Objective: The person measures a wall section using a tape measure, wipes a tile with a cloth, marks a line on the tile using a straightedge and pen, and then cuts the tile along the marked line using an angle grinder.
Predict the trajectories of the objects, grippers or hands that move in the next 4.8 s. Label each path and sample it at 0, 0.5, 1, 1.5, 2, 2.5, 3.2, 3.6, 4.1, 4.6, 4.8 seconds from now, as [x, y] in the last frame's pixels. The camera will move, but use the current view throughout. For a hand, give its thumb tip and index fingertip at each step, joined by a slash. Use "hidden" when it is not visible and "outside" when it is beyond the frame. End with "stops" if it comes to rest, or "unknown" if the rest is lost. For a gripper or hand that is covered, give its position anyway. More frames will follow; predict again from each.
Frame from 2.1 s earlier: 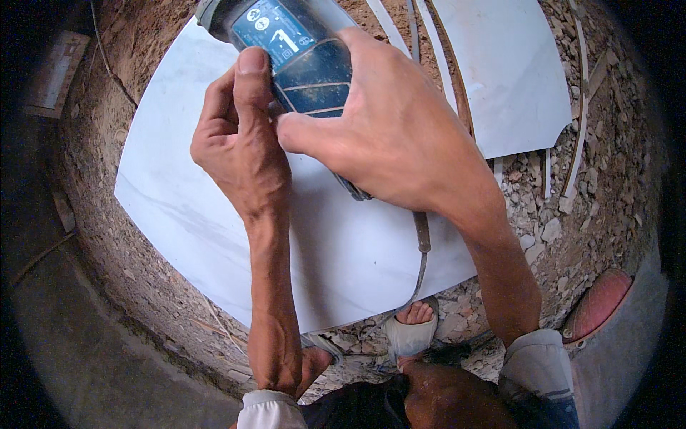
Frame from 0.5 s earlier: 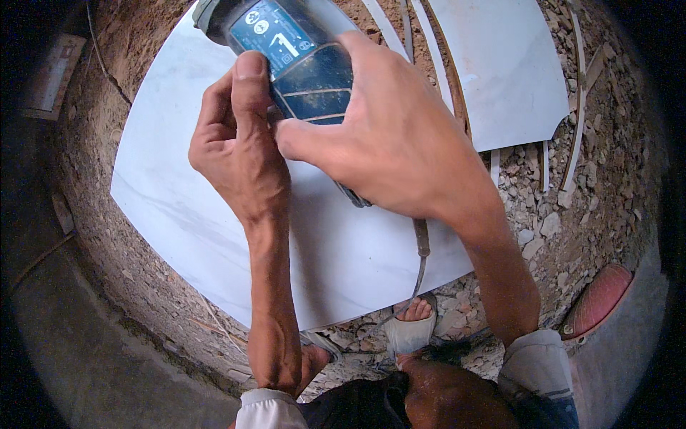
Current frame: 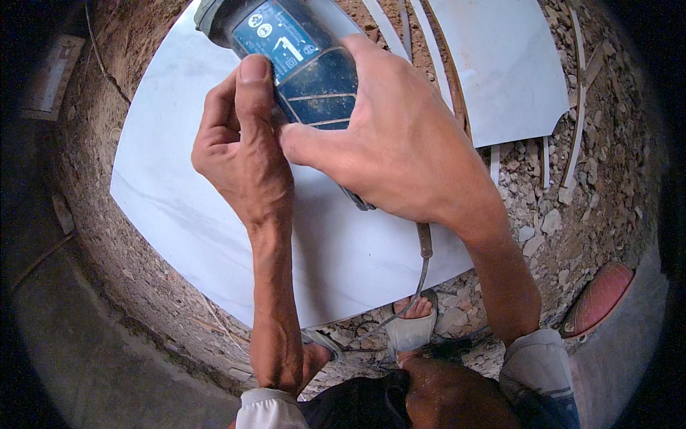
blue angle grinder: [310, 79] [315, 88] [324, 95] [328, 104] [337, 112] [345, 125] [358, 141] [312, 70] [254, 14] [253, 10] [254, 19]
left hand: [253, 67]/[260, 69] [257, 72]/[263, 73] [265, 82]/[270, 81] [269, 88]/[274, 87] [279, 96]/[280, 94] [286, 103]/[285, 101] [300, 120]/[296, 114] [247, 59]/[254, 59] [206, 18]/[220, 22] [205, 14]/[223, 19] [205, 20]/[222, 26]
right hand: [315, 132]/[347, 88] [314, 141]/[358, 99] [321, 146]/[363, 108] [325, 164]/[381, 118] [333, 163]/[373, 124] [343, 177]/[389, 139] [347, 190]/[378, 132] [304, 124]/[340, 69] [206, 59]/[278, 12] [207, 35]/[287, 8] [218, 61]/[283, 12]

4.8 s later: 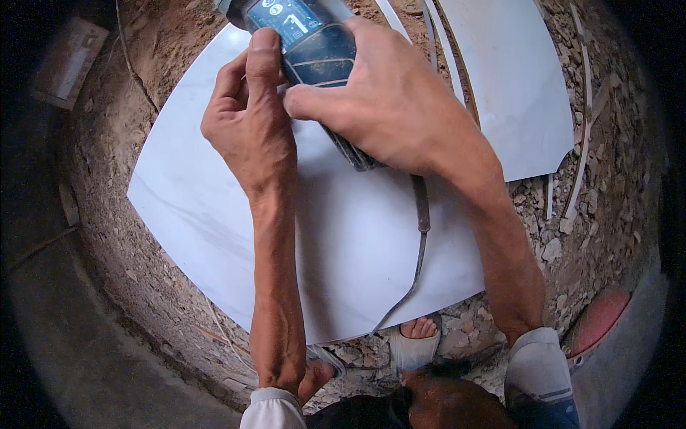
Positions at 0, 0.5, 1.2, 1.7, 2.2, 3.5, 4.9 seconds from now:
blue angle grinder: [313, 50] [332, 68] [351, 102] [364, 124] [375, 143] [385, 163] [393, 176]
left hand: [261, 40]/[271, 47] [277, 54]/[282, 62] [300, 84]/[297, 86] [314, 106]/[309, 102] [324, 123]/[319, 118] [340, 144]/[330, 138] [348, 159]/[337, 151]
right hand: [292, 95]/[342, 49] [334, 111]/[365, 73] [348, 152]/[381, 109] [360, 179]/[388, 132] [372, 191]/[410, 156] [378, 214]/[402, 161] [386, 227]/[407, 174]

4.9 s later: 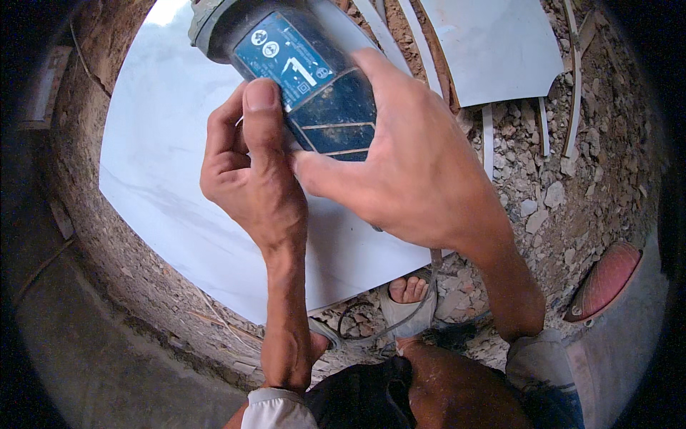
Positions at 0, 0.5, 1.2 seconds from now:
blue angle grinder: [323, 101] [329, 109] [341, 121]
left hand: [259, 88]/[261, 89] [268, 96]/[265, 94] [280, 106]/[273, 100]
right hand: [319, 160]/[346, 100] [320, 168]/[351, 105] [331, 176]/[358, 109]

